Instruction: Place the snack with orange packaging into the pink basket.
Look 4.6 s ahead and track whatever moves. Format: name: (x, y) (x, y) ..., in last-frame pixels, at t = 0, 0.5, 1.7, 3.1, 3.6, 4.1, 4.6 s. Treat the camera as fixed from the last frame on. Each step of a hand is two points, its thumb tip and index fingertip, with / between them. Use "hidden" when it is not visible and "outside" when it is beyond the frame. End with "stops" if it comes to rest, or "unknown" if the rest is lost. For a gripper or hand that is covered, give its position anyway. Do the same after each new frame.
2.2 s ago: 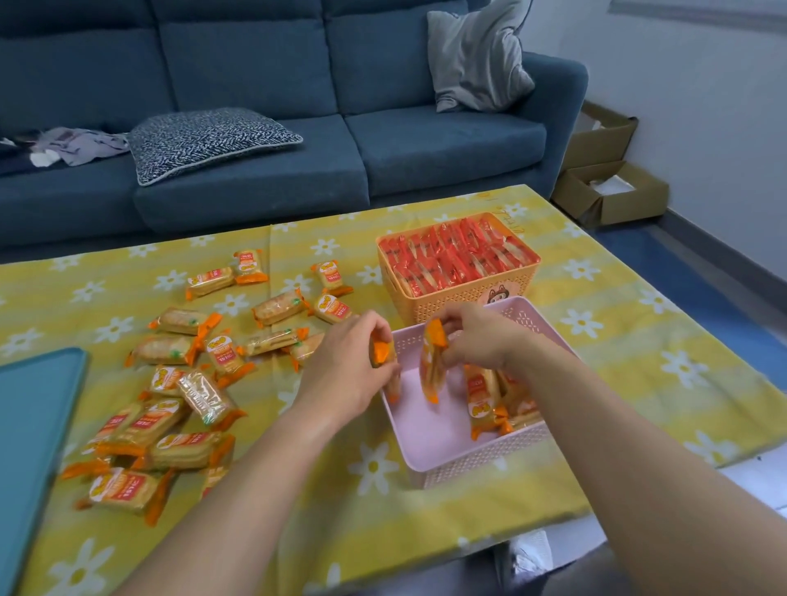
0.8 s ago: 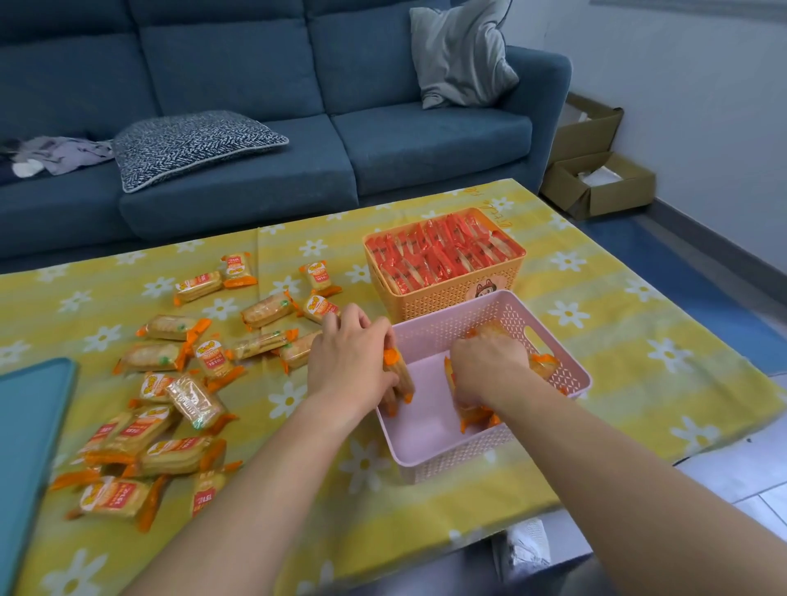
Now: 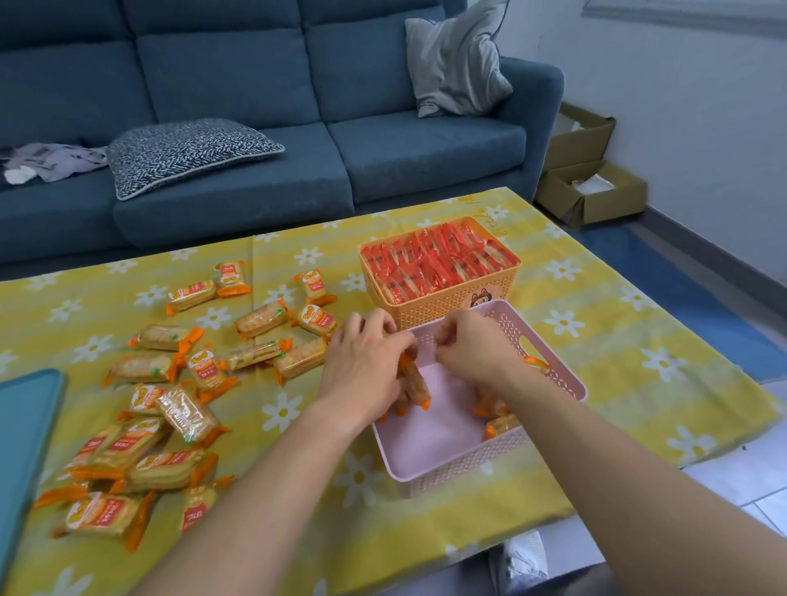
orange-wrapped snack: (400, 396) (401, 395) hidden hidden (382, 371) stops
orange-wrapped snack: hidden (455, 331) (440, 350) (452, 367) hidden hidden hidden
orange-wrapped snack: hidden hidden hidden (472, 338) (469, 350) (467, 365) (467, 359)
orange-wrapped snack: (504, 425) (504, 425) (504, 425) (504, 425) (504, 425) (482, 418) (477, 346)
left hand: (409, 376)/(410, 347) (404, 374)/(408, 348) (434, 376)/(424, 332) (438, 357)/(437, 334) (460, 380)/(480, 327) (461, 371)/(476, 340) (466, 367)/(467, 330)
right hand: (451, 350)/(442, 347) (455, 343)/(470, 320) (458, 347)/(447, 343) (469, 347)/(478, 336) (493, 382)/(490, 376) (482, 426)/(485, 395) (476, 345)/(478, 333)

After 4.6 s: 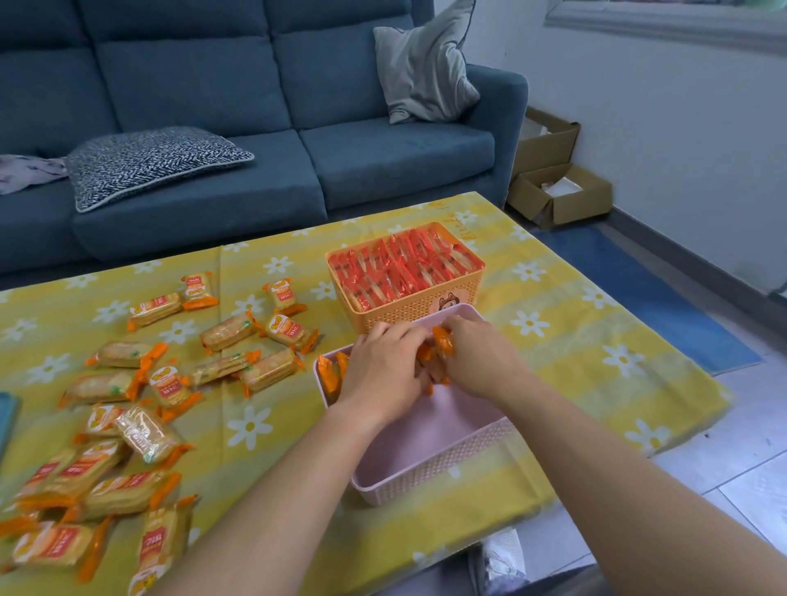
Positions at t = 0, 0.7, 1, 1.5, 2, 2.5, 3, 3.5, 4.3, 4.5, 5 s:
bunch of orange-wrapped snacks: (106, 489) (106, 489) (106, 489) (89, 500) (121, 474) (132, 466) (321, 342) (436, 420) stops
orange-wrapped snack: hidden hidden hidden hidden hidden hidden hidden (484, 388) (467, 325) (453, 338) (452, 337)
left hand: (431, 371)/(431, 335) (229, 414)/(237, 402) (75, 549)/(97, 512) (55, 568)/(52, 545) (105, 470)/(51, 470) (90, 463)/(64, 481) (282, 351)/(258, 335) (376, 360)/(383, 358) (431, 347)/(448, 336) (436, 349)/(451, 309) (440, 348)/(453, 321)
right hand: (441, 349)/(444, 337) (294, 372)/(275, 372) (164, 508)/(187, 474) (134, 519)/(166, 484) (139, 527)/(165, 485) (86, 484)/(119, 442) (291, 370)/(316, 322) (466, 340)/(474, 341) (477, 326)/(463, 308) (482, 340)/(461, 336) (464, 381)/(468, 366)

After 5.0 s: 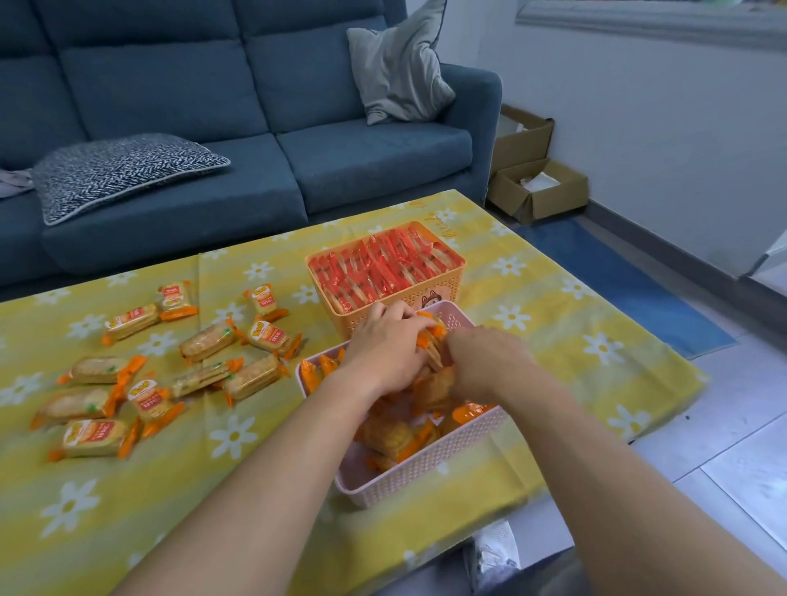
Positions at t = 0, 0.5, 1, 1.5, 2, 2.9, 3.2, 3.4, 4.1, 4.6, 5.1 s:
orange-wrapped snack: (435, 388) (432, 366) (426, 357) (364, 391) (363, 389) hidden hidden hidden hidden hidden hidden
orange-wrapped snack: (385, 434) (392, 434) (372, 391) (337, 407) (342, 414) hidden hidden hidden hidden hidden hidden
orange-wrapped snack: hidden hidden (400, 449) (400, 449) (400, 449) (381, 400) (372, 393) (373, 408) (377, 426) stops
orange-wrapped snack: hidden (466, 412) (466, 412) hidden hidden hidden hidden hidden (446, 419) (404, 400) (405, 406)
left hand: (423, 346)/(435, 318) (374, 390)/(388, 381) (370, 425)/(374, 382) (341, 430)/(322, 408) (355, 430)/(355, 405) (363, 423)/(351, 403) (373, 408)/(358, 369) (367, 416)/(367, 379) (369, 411)/(356, 402) stops
right hand: (448, 378)/(452, 362) (433, 353)/(419, 317) (441, 341)/(425, 310) (371, 402)/(359, 355) (387, 393)/(387, 395) (382, 379)/(394, 412) (378, 364)/(373, 409) (380, 374)/(378, 416) (453, 413)/(470, 400) (387, 365)/(419, 395) (416, 400)/(405, 373)

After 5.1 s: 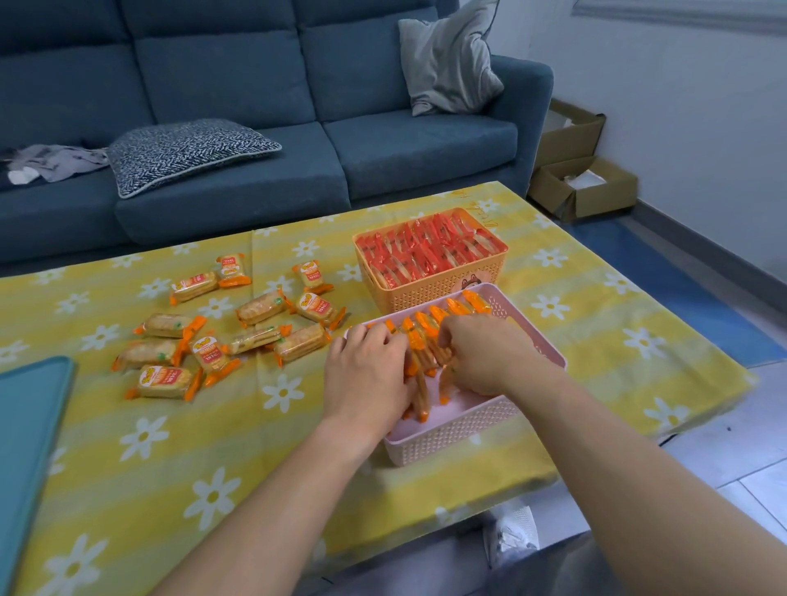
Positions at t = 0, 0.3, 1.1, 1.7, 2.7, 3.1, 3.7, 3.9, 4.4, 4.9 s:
orange-wrapped snack: hidden hidden (475, 374) (460, 360) hidden hidden hidden hidden hidden hidden
bunch of orange-wrapped snacks: (250, 345) (250, 345) (250, 345) (250, 345) (250, 345) (244, 346) (252, 322) (226, 349) (182, 373) (204, 335)
left hand: (412, 376)/(399, 364) (399, 377)/(399, 370) (428, 377)/(424, 354) (440, 378)/(426, 358) (292, 391)/(284, 375) (230, 362)/(231, 331) (249, 335)/(225, 319) (191, 339)/(159, 337) (179, 379)/(132, 373) (175, 284)/(207, 303)
right hand: (454, 372)/(445, 346) (452, 356)/(432, 341) (488, 389)/(501, 378) (467, 369)/(466, 349) (363, 346)/(338, 332) (300, 358)/(291, 326) (292, 309)/(317, 283) (293, 336)/(321, 288) (164, 376)/(191, 363) (189, 275)/(193, 310)

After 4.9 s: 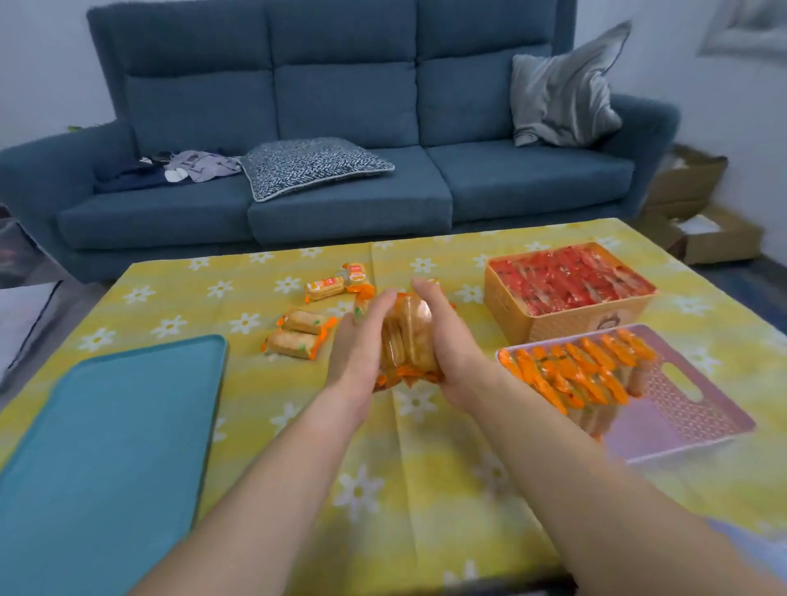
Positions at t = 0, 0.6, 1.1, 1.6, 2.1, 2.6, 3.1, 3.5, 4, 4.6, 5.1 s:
bunch of orange-wrapped snacks: (405, 338) (687, 432) (687, 432) (687, 432) (687, 432) (687, 432) hidden hidden hidden hidden hidden
left hand: (395, 287)/(398, 308) (666, 347)/(646, 341) (628, 370)/(650, 368) (620, 370)/(634, 367) (613, 372)/(646, 377) (634, 378)/(645, 380) (620, 386)/(641, 401) (625, 392)/(621, 365) (649, 392)/(643, 366) (646, 388)/(632, 359) (657, 387)/(660, 372)
right hand: (405, 281)/(382, 313) (774, 331)/(746, 320) (694, 386)/(678, 370) (710, 389)/(675, 382) (721, 419)/(664, 396) (677, 398)/(682, 395) (682, 375)/(704, 387) (666, 370)/(691, 370) (702, 360)/(705, 372) (687, 376)/(696, 393) (704, 419)/(676, 421)

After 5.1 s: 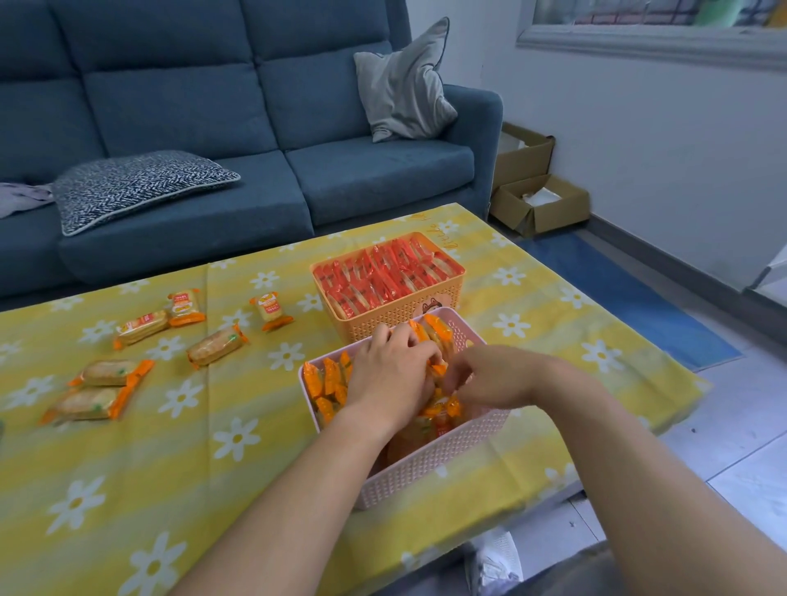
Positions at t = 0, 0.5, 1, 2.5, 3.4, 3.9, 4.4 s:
orange-wrapped snack: (460, 399) (468, 362) (459, 368) hidden (439, 388) hidden hidden
pair of orange-wrapped snacks: (97, 388) (97, 388) (97, 388) (97, 388) (97, 388) (104, 371) (138, 378)
bunch of orange-wrapped snacks: (216, 332) (216, 332) (216, 332) (216, 332) (216, 332) (226, 327) (226, 287)
left hand: (434, 369)/(437, 353) (434, 379)/(433, 353) (433, 374)/(435, 364) (346, 444)/(367, 443) (108, 446)/(147, 405) (112, 383)/(94, 349) (135, 403)/(132, 351)
right hand: (465, 392)/(450, 397) (481, 328)/(492, 346) (482, 351)/(476, 366) (426, 405)/(404, 418) (210, 409)/(186, 419) (208, 356)/(211, 334) (230, 303)/(237, 283)

